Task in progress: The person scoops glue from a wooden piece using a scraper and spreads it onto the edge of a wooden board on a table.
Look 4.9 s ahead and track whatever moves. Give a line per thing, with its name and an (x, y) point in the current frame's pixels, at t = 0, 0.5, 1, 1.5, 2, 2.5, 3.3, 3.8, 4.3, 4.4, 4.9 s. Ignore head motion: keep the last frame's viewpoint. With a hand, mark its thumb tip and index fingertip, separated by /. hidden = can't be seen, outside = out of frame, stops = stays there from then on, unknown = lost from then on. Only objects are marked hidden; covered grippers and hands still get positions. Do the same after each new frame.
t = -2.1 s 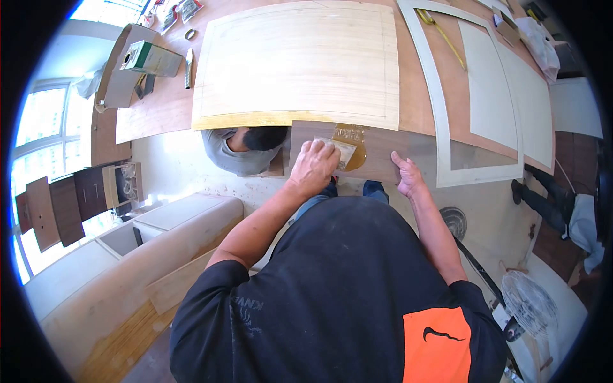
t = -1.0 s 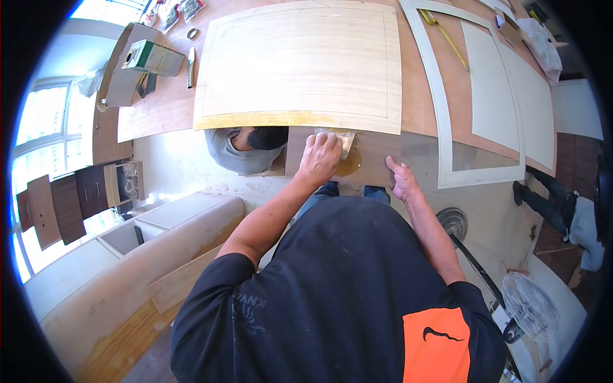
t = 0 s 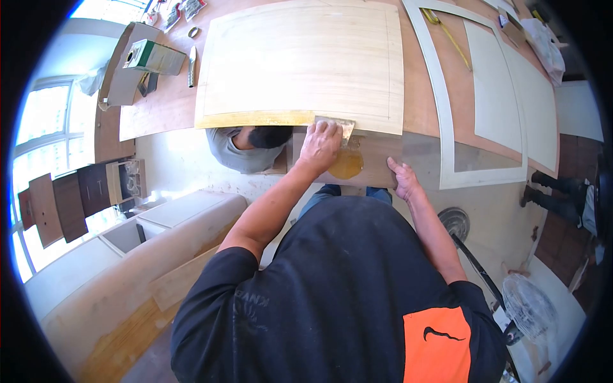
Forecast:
flat metal scraper: (336, 127) (334, 127) (333, 125) (328, 126) (323, 128) (318, 125) (305, 125) (299, 126) (296, 124) (293, 121) (322, 123)
left hand: (334, 141)/(340, 126) (334, 142)/(340, 126) (335, 141)/(338, 125) (331, 141)/(334, 125) (323, 143)/(329, 128) (318, 139)/(323, 123) (308, 138)/(310, 125) (300, 139)/(304, 125) (296, 135)/(300, 124) (295, 132)/(297, 121) (325, 136)/(327, 125)

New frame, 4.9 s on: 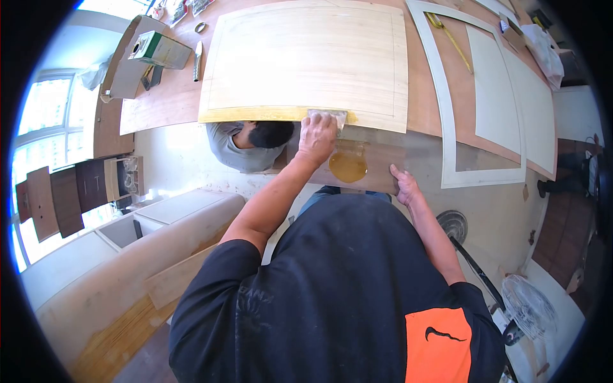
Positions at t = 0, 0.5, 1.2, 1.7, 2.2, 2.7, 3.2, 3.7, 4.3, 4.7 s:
flat metal scraper: (329, 119) (344, 130) (300, 127) (323, 141) (329, 133) (311, 119) (308, 119) (316, 125) (276, 119) (274, 118)
left hand: (331, 132)/(333, 121) (345, 146)/(351, 131) (300, 142)/(307, 127) (323, 152)/(329, 140) (330, 146)/(334, 134) (314, 132)/(318, 118) (311, 134)/(316, 122) (316, 139)/(324, 125) (276, 133)/(285, 117) (277, 132)/(281, 119)

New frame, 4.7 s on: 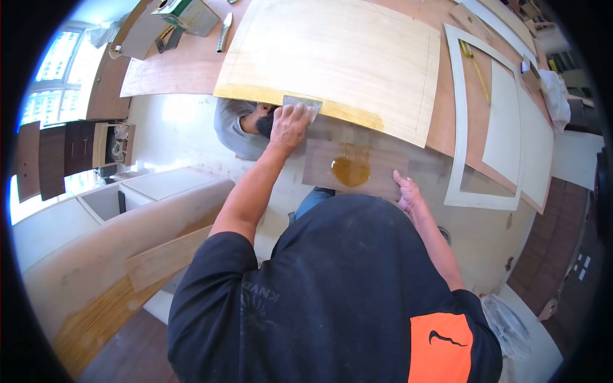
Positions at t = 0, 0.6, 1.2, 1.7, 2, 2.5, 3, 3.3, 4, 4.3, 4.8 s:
flat metal scraper: (303, 106) (293, 107) (360, 129) (387, 141) (407, 145) (409, 151) (387, 164) (397, 175) (411, 141) (405, 149) (399, 145)
small brown wooden piece with glue: (355, 169) (353, 165) (355, 163) (361, 162) (379, 165) (393, 167) stops
left hand: (303, 122)/(311, 109) (291, 116)/(298, 108) (364, 140)/(361, 134) (393, 155)/(391, 148) (406, 161)/(413, 149) (406, 165)/(416, 153) (388, 174)/(387, 171) (395, 185)/(397, 180) (409, 153)/(415, 144) (401, 162)/(409, 150) (396, 159)/(404, 148)
right hand: (394, 171)/(393, 171) (391, 169)/(392, 170) (394, 164)/(393, 165) (401, 165)/(395, 165) (417, 171)/(408, 170) (430, 170)/(421, 169) (429, 171)/(420, 170) (432, 176)/(428, 176) (430, 171)/(423, 169) stops

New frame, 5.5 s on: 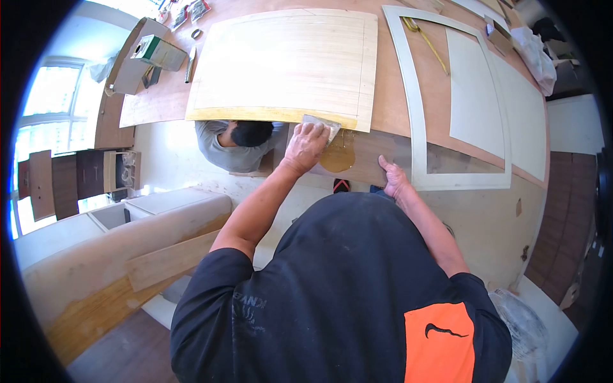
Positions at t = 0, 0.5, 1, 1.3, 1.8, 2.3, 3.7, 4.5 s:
flat metal scraper: (322, 126) (322, 122) (317, 121) (315, 124) (312, 121) (291, 123) (280, 117) (282, 120)
left hand: (322, 143)/(328, 128) (323, 138)/(328, 123) (320, 137)/(325, 122) (317, 138)/(322, 124) (315, 139)/(319, 122) (293, 137)/(299, 125) (282, 127)/(285, 117) (285, 131)/(288, 121)

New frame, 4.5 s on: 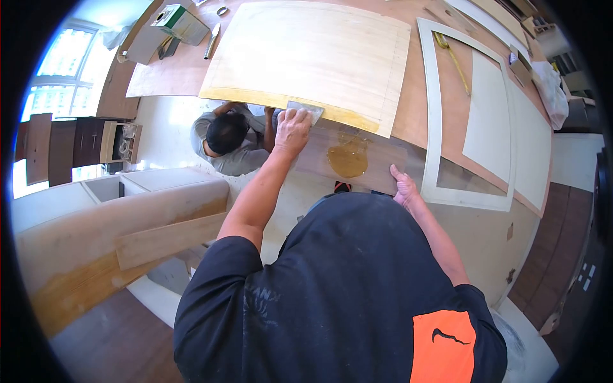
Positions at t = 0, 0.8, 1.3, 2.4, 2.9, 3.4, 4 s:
flat metal scraper: (306, 112) (294, 110) (279, 110) (310, 115) (350, 133) (360, 129) (365, 129)
left hand: (307, 124)/(311, 115) (294, 121)/(299, 113) (280, 117)/(285, 110) (315, 126)/(316, 118) (352, 146)/(356, 140) (362, 145)/(366, 133) (367, 146)/(373, 131)

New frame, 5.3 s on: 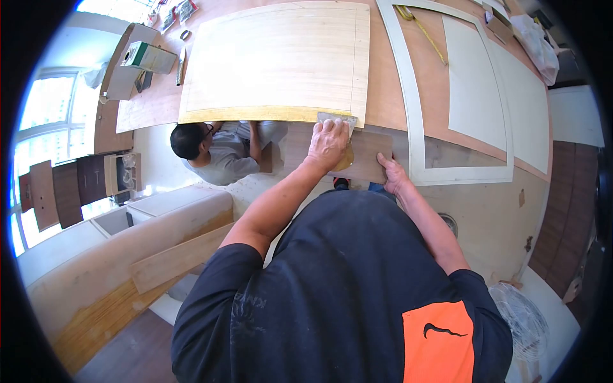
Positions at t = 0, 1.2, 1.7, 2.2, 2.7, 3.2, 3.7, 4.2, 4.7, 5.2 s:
flat metal scraper: (337, 123) (320, 119) (312, 124) (344, 133) (347, 122) (352, 126) (343, 126) (376, 142) (262, 133) (278, 142)
left hand: (341, 140)/(346, 124) (324, 133)/(329, 122) (318, 137)/(322, 128) (352, 149)/(353, 138) (354, 137)/(355, 128) (360, 142)/(361, 132) (351, 135)/(351, 127) (377, 151)/(378, 144) (261, 134)/(264, 132) (278, 144)/(281, 142)

